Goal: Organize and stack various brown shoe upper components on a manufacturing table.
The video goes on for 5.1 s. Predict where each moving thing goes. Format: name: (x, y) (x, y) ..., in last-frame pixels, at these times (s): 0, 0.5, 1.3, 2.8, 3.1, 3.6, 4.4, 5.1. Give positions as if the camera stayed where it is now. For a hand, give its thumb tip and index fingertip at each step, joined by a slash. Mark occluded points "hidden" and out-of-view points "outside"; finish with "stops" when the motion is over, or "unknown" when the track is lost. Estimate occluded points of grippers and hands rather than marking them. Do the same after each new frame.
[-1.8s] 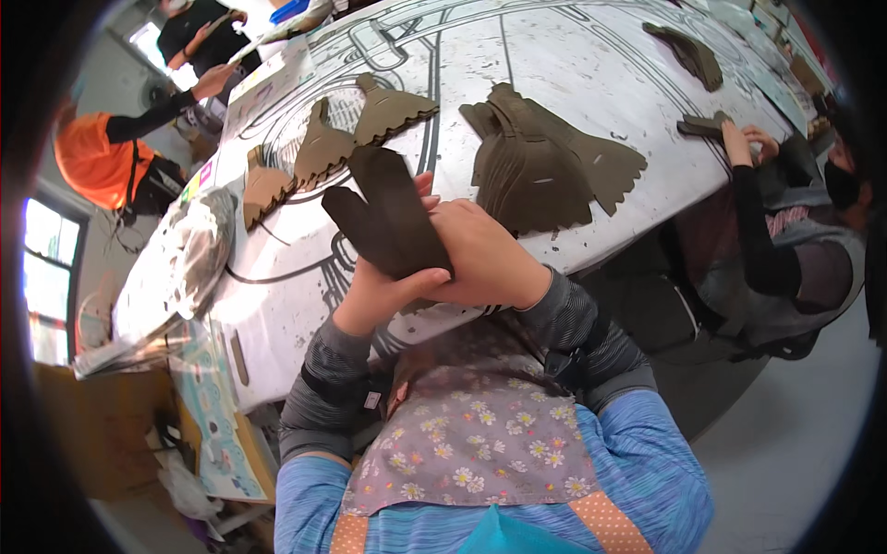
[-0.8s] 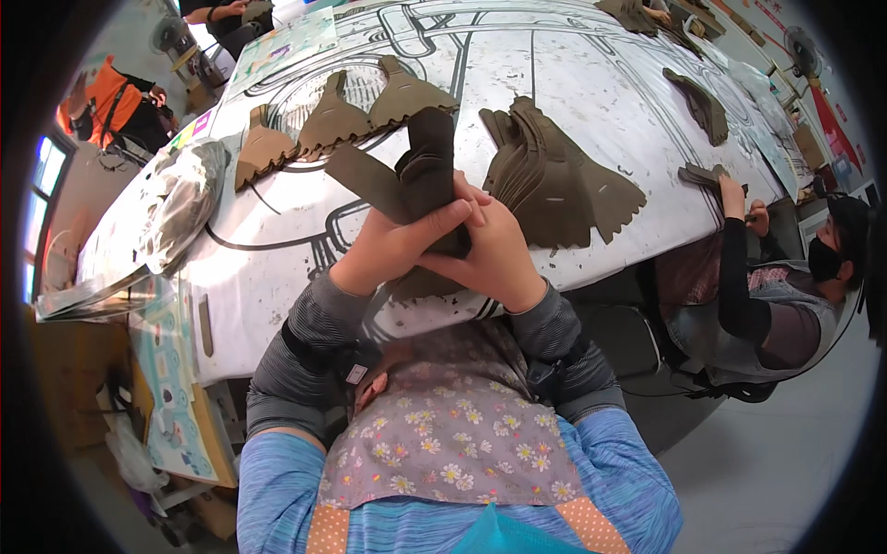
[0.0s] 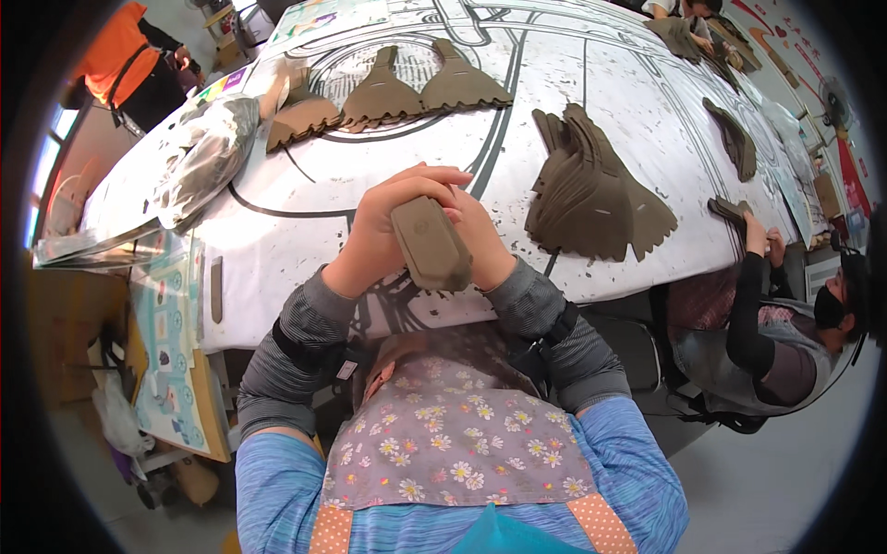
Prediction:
stack of brown scalloped shoe uppers: (432, 242) (417, 178) (412, 204) (307, 251) stops
stack of brown scalloped shoe uppers: (299, 115) (299, 115) (299, 115) (302, 115) (302, 116) (294, 124) (293, 96) (297, 170)
left hand: (452, 223)/(450, 207) (431, 230)/(421, 192) (416, 212)/(411, 179) (270, 105)/(269, 98) (288, 102)/(278, 110) (283, 107)/(268, 115) (284, 103)/(279, 86) (305, 211)/(255, 148)
right hand: (410, 229)/(409, 195) (421, 227)/(429, 186) (421, 243)/(429, 170) (441, 260)/(439, 245) (442, 259)/(441, 243) (439, 260)/(436, 243) (441, 254)/(439, 241) (405, 197)/(398, 174)

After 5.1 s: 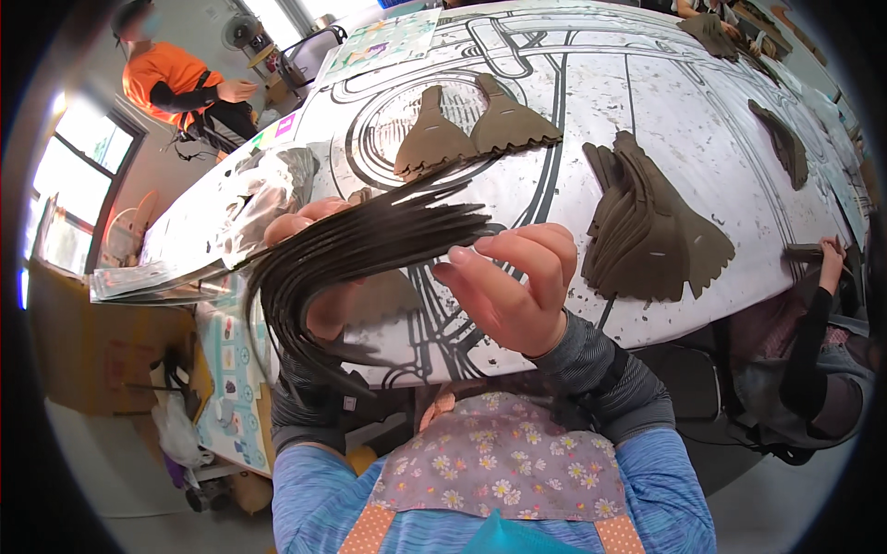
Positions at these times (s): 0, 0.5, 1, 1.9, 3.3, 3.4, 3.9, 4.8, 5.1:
stack of brown scalloped shoe uppers: (353, 247) (370, 258) (373, 254) (377, 263) (384, 238) (381, 243) (380, 259) (322, 166) (353, 155)
bundle of brown scalloped shoe uppers: hidden hidden hidden hidden hidden hidden (427, 269) (731, 222) (655, 245)
left hand: (365, 280)/(311, 224) (379, 278)/(312, 242) (344, 274)/(302, 243) (357, 278)/(314, 254) (387, 247)/(382, 215) (386, 240)/(379, 209) (350, 222)/(398, 216) (314, 133)/(295, 118) (485, 172)/(493, 148)
right hand: (460, 266)/(448, 255) (463, 295)/(473, 302) (462, 304)/(461, 304) (463, 286)/(474, 295) (439, 268)/(428, 226) (422, 273)/(417, 213) (431, 245)/(433, 236) (771, 222)/(774, 192) (672, 254)/(675, 241)

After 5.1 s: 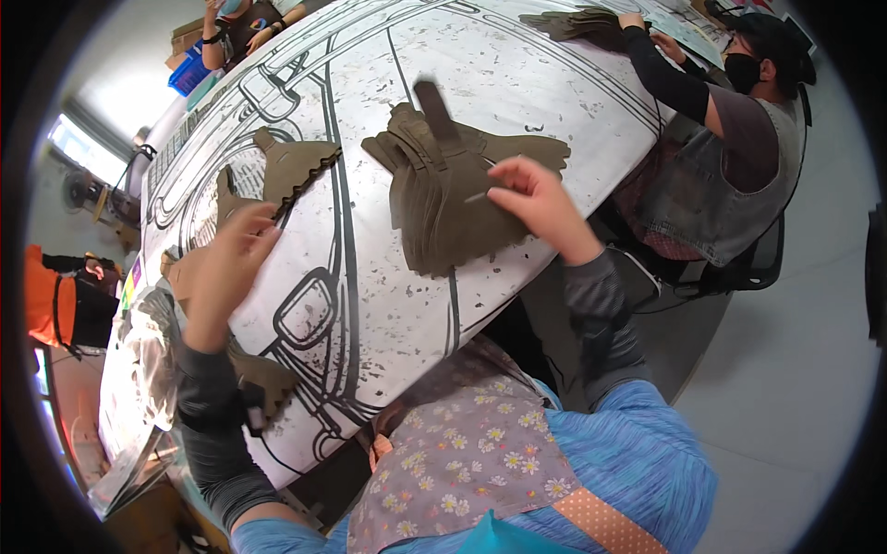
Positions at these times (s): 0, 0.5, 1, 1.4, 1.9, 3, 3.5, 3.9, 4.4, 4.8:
bundle of brown scalloped shoe uppers: (467, 194) (460, 210) (465, 216) (468, 219) (457, 210) (447, 207) (444, 195) (437, 210) (429, 203) (396, 216)
left hand: (273, 234)/(270, 207) (443, 258)/(448, 234) (458, 223)/(431, 239) (464, 218)/(434, 226) (433, 206)/(417, 189) (428, 196)/(410, 184) (412, 192)/(411, 197) (421, 192)/(404, 177) (396, 187)/(385, 166) (393, 192)/(382, 156)
right hand: (490, 192)/(488, 177) (480, 211)/(491, 194) (491, 253)/(493, 239) (496, 228)/(503, 214) (491, 234)/(492, 216) (483, 221)/(494, 196) (467, 235)/(476, 209) (482, 222)/(487, 201) (453, 245)/(458, 229) (478, 223)/(490, 205)

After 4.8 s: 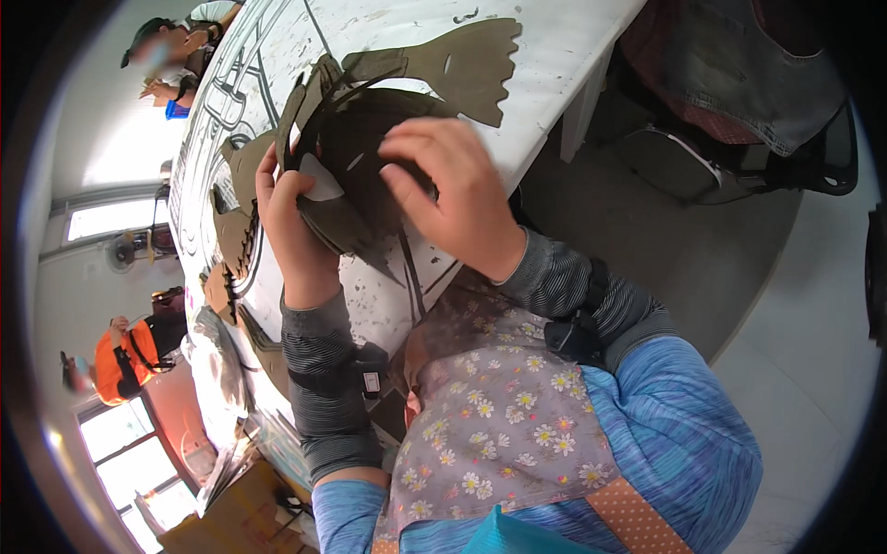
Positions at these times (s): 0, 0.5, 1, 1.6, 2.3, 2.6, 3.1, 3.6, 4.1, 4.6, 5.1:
bundle of brown scalloped shoe uppers: (322, 194) (314, 192) (311, 202) (305, 203) (305, 195) (305, 192) (324, 191) (324, 188) (303, 187) (325, 188) (306, 204)
left hand: (300, 177)/(288, 140) (294, 179)/(293, 160) (287, 179)/(290, 158) (288, 176)/(280, 164) (279, 165)/(294, 152) (289, 152)/(294, 151) (296, 142)/(298, 137) (291, 145)/(298, 137) (267, 167)/(291, 155) (281, 157)/(270, 149) (276, 173)/(285, 159)
right hand: (391, 176)/(397, 149) (339, 233)/(321, 212) (393, 166)/(400, 143) (326, 231)/(325, 202) (320, 214)/(320, 193) (319, 195)/(314, 184) (382, 143)/(396, 124) (377, 144)/(384, 140) (312, 198)/(323, 186) (386, 131)/(400, 111) (315, 210)/(323, 196)

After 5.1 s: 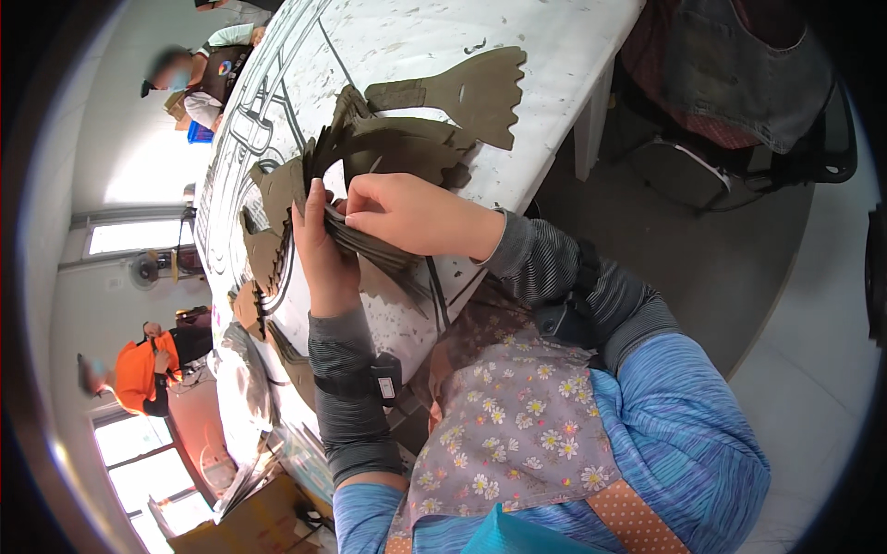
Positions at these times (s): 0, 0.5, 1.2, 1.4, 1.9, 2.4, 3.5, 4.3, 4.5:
bundle of brown scalloped shoe uppers: (340, 222) (274, 301) (277, 284) (294, 268) (299, 273) (304, 272) (334, 275) (326, 282) (257, 180)
left hand: (310, 193)/(318, 180) (326, 294)/(241, 307) (276, 269)/(250, 267) (313, 329)/(252, 282) (353, 294)/(315, 274) (344, 285)/(307, 267) (351, 291)/(321, 267) (308, 323)/(278, 293) (383, 357)/(332, 321)
right hand: (350, 225)/(356, 213) (334, 307)/(294, 285) (332, 322)/(301, 286) (324, 310)/(298, 273) (315, 320)/(297, 275) (314, 307)/(295, 259) (361, 304)/(339, 270) (291, 265)/(272, 245) (221, 163)/(237, 158)

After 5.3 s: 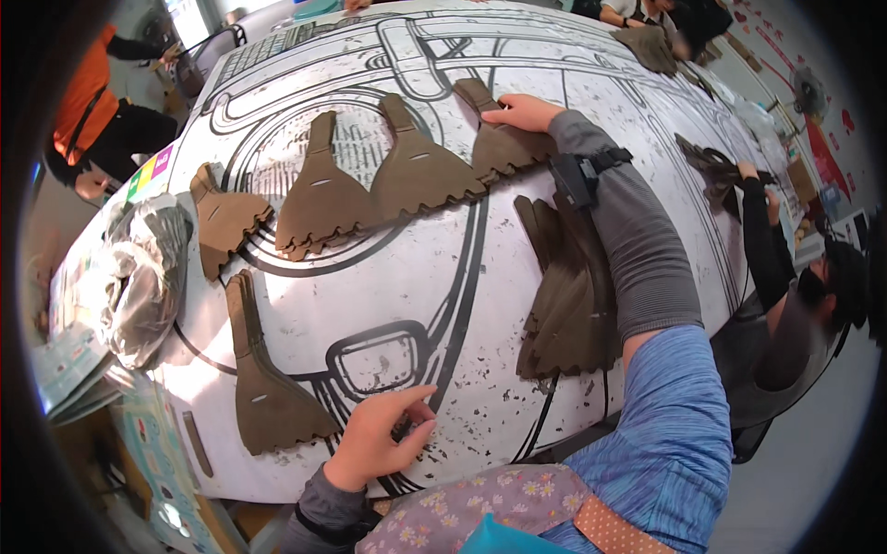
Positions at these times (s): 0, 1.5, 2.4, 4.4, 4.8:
bundle of brown scalloped shoe uppers: (506, 143) (579, 191) stops
small bunch of brown shoe uppers: hidden (571, 296) (563, 295) (574, 271) (576, 273)
left hand: (427, 425)/(431, 389) (550, 308)/(534, 307) (540, 305)/(534, 286) (566, 296)/(555, 281) (565, 300)/(560, 279)
right hand: (480, 114)/(493, 113) (600, 329)/(606, 325) (603, 316)/(591, 313) (623, 301)/(616, 304) (604, 282)/(599, 296)

